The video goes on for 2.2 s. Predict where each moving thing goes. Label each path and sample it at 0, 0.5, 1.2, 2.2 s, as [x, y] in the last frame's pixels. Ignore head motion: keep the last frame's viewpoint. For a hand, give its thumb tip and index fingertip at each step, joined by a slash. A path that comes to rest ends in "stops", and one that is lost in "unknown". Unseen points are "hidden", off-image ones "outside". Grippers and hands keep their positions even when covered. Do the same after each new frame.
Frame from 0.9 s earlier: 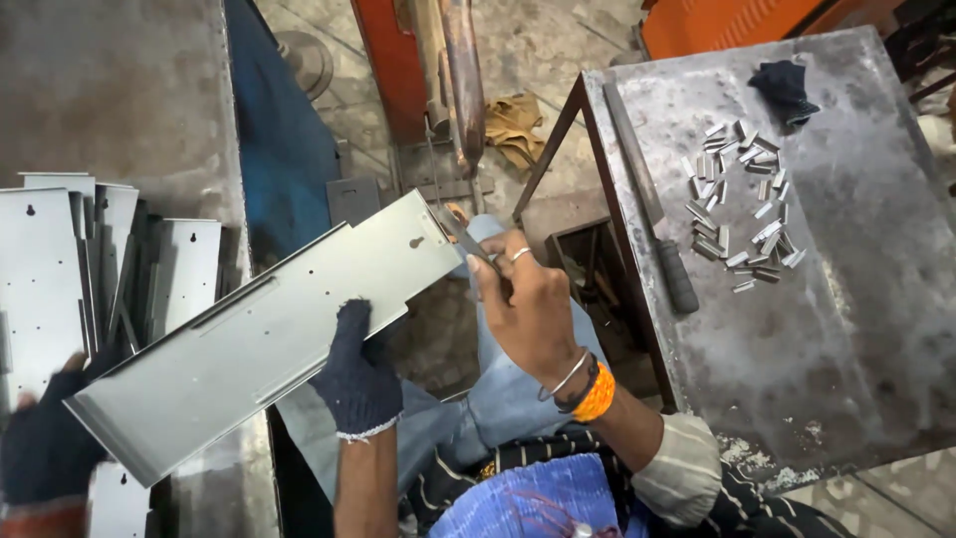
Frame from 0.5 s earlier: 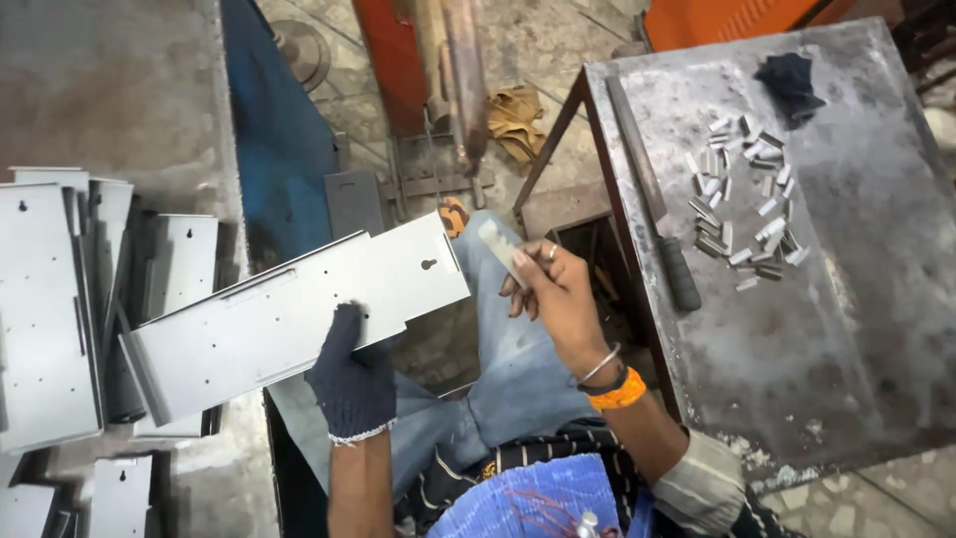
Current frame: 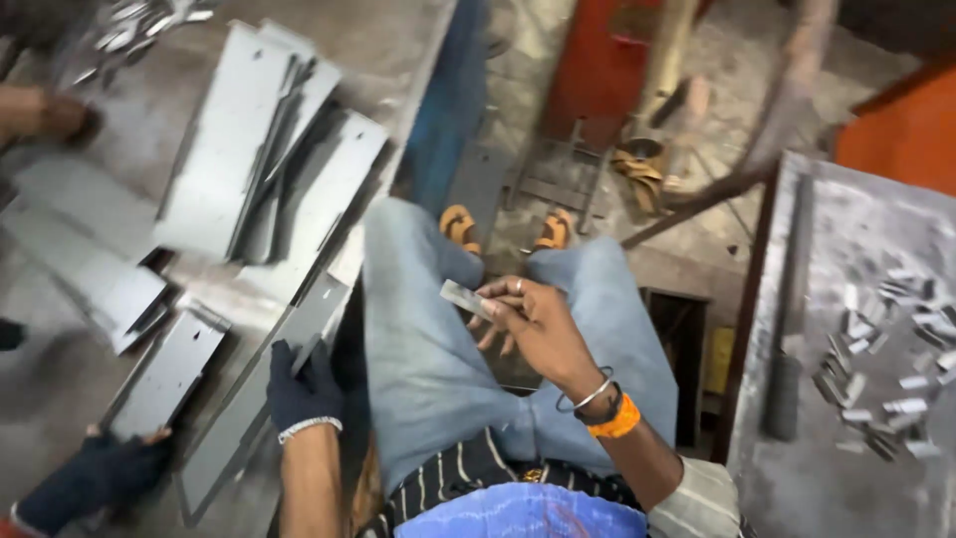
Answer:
long grey sheet-metal panel: [260, 395] [183, 440] hidden hidden
small flat metal strip: [466, 300] [472, 313] [639, 325] hidden
flat metal file with black handle: [790, 306] [790, 306] [790, 306] [730, 260]
left hand: [319, 349]/[288, 344] [182, 397]/[216, 384] [649, 281]/[661, 286] [733, 87]/[744, 107]
right hand: [490, 308]/[478, 299] [494, 316]/[483, 306] [708, 322]/[711, 325] [723, 362]/[706, 329]

